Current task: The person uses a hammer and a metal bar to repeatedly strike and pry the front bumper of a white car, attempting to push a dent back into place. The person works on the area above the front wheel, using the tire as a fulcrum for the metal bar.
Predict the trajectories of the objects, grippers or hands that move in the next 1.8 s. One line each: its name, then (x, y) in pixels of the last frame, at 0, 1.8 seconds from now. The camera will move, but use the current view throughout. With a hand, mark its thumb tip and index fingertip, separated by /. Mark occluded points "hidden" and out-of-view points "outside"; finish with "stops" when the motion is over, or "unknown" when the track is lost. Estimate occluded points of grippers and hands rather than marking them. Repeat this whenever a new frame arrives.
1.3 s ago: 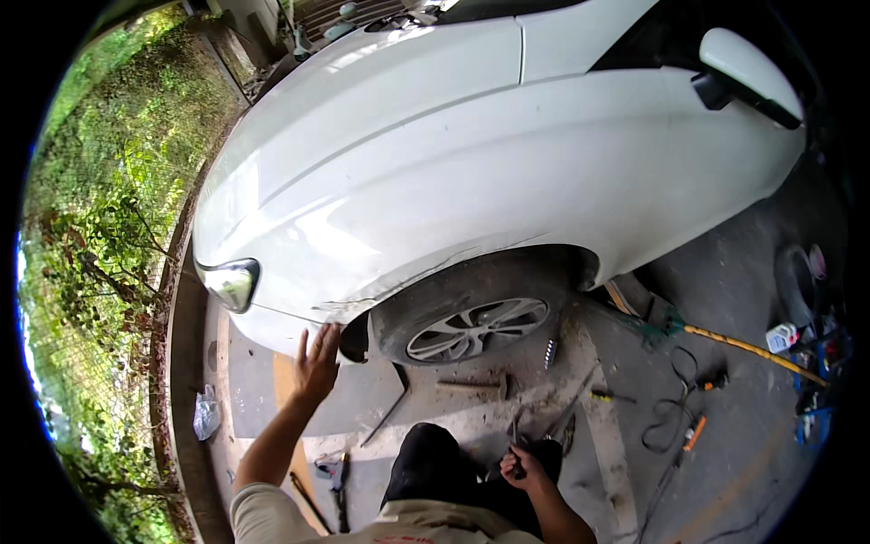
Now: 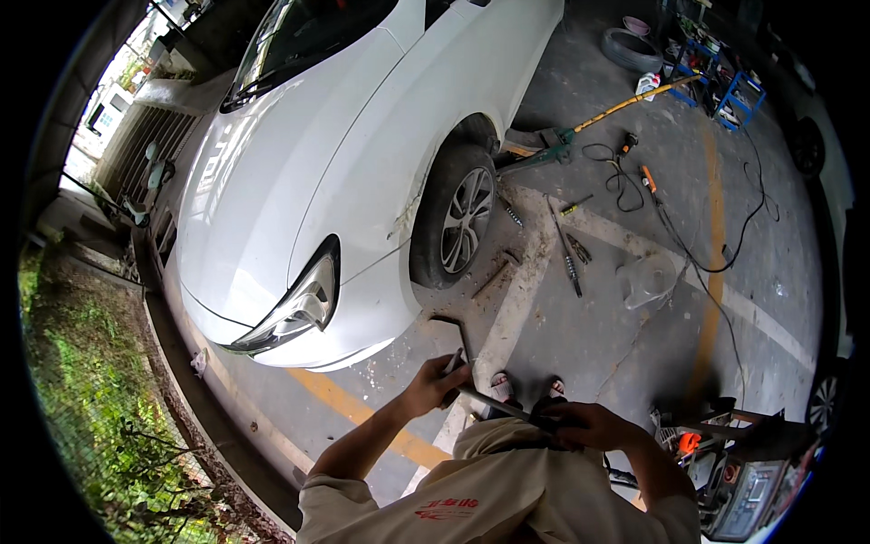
short flat metal pry bar: (492, 404) (548, 335)
left hand: (468, 367)/(467, 381) (500, 313)/(502, 343)
right hand: (556, 434)/(545, 419) (592, 338)/(573, 320)

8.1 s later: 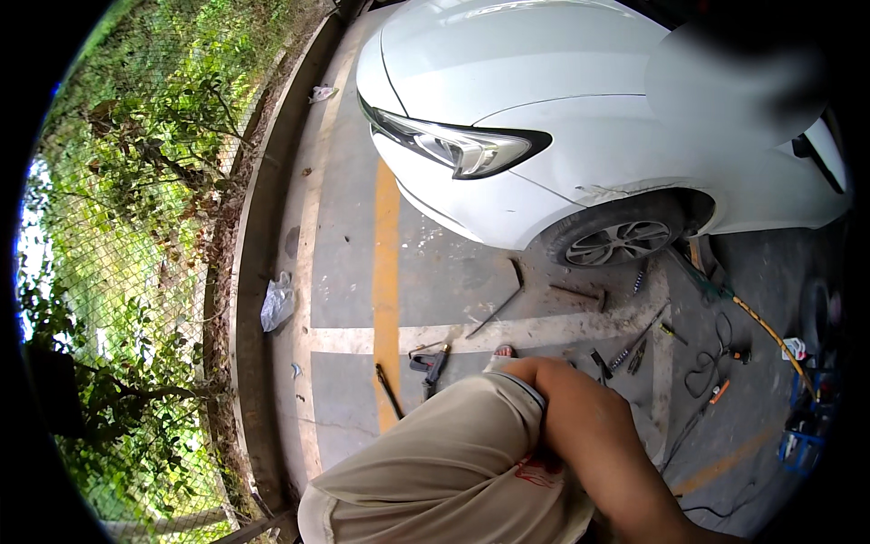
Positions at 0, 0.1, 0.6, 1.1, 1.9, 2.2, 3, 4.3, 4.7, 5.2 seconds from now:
green floor jack with long yellow handle: (761, 324) (761, 324) (761, 324) (761, 324) (761, 324) (761, 324) (761, 324) (769, 291) (766, 275) (769, 273)
right hand: (603, 387)/(600, 393) (603, 387)/(600, 393) (602, 387)/(599, 395) (579, 381)/(580, 384) (619, 417)/(612, 418) (624, 484)/(623, 485) (765, 404)/(763, 405) unknown

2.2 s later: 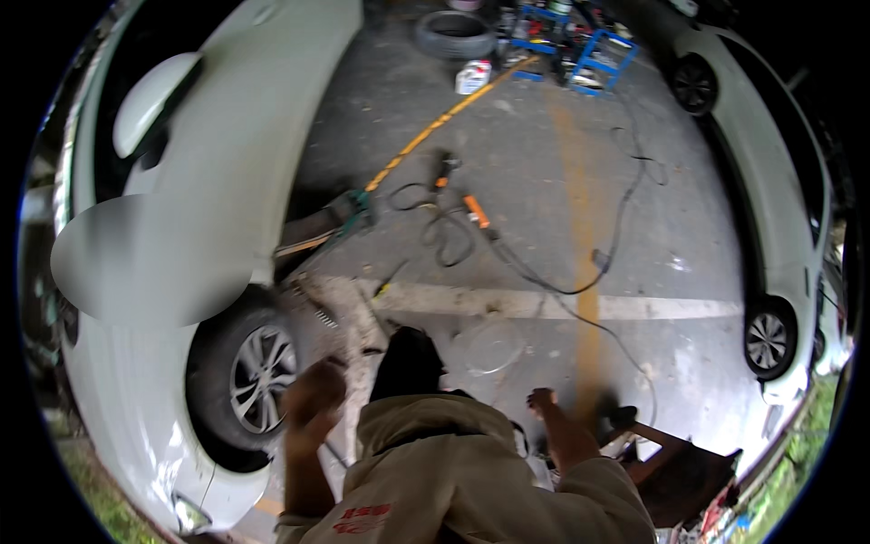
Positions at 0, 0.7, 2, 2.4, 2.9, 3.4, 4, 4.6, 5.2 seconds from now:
green floor jack with long yellow handle: (415, 141) (415, 141) (378, 124) (359, 126) (361, 112) (366, 106) (374, 88) (387, 77) (390, 65)
left hand: (341, 408)/(342, 398) outside (444, 33)/(414, 27) (399, 12)/(387, 12) (395, 7)/(388, 11) (390, 7)/(386, 9) outside/(389, 3) outside (392, 2)/(388, 6)
right hand: (529, 390)/(529, 393) (498, 166)/(498, 170) (430, 4)/(430, 4) outside outside outside outside outside outside

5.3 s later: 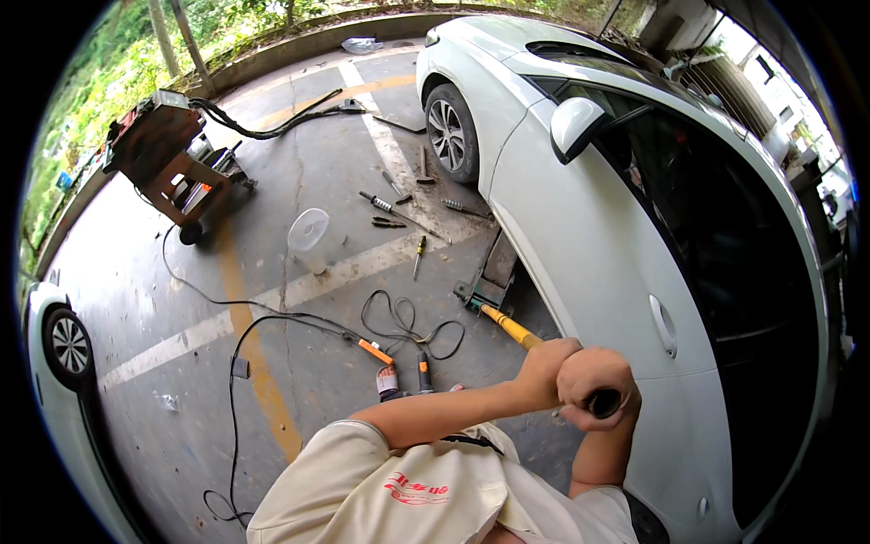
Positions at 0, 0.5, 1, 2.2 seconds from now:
green floor jack with long yellow handle: (517, 330) (514, 330) (496, 324) (499, 308)
left hand: (583, 378)/(576, 359) (388, 375)/(379, 370) (276, 354)/(275, 363) (281, 166)/(281, 170)
right hand: (567, 410)/(587, 404) (527, 361)/(536, 356) (557, 360)/(557, 364) (433, 228)/(431, 235)

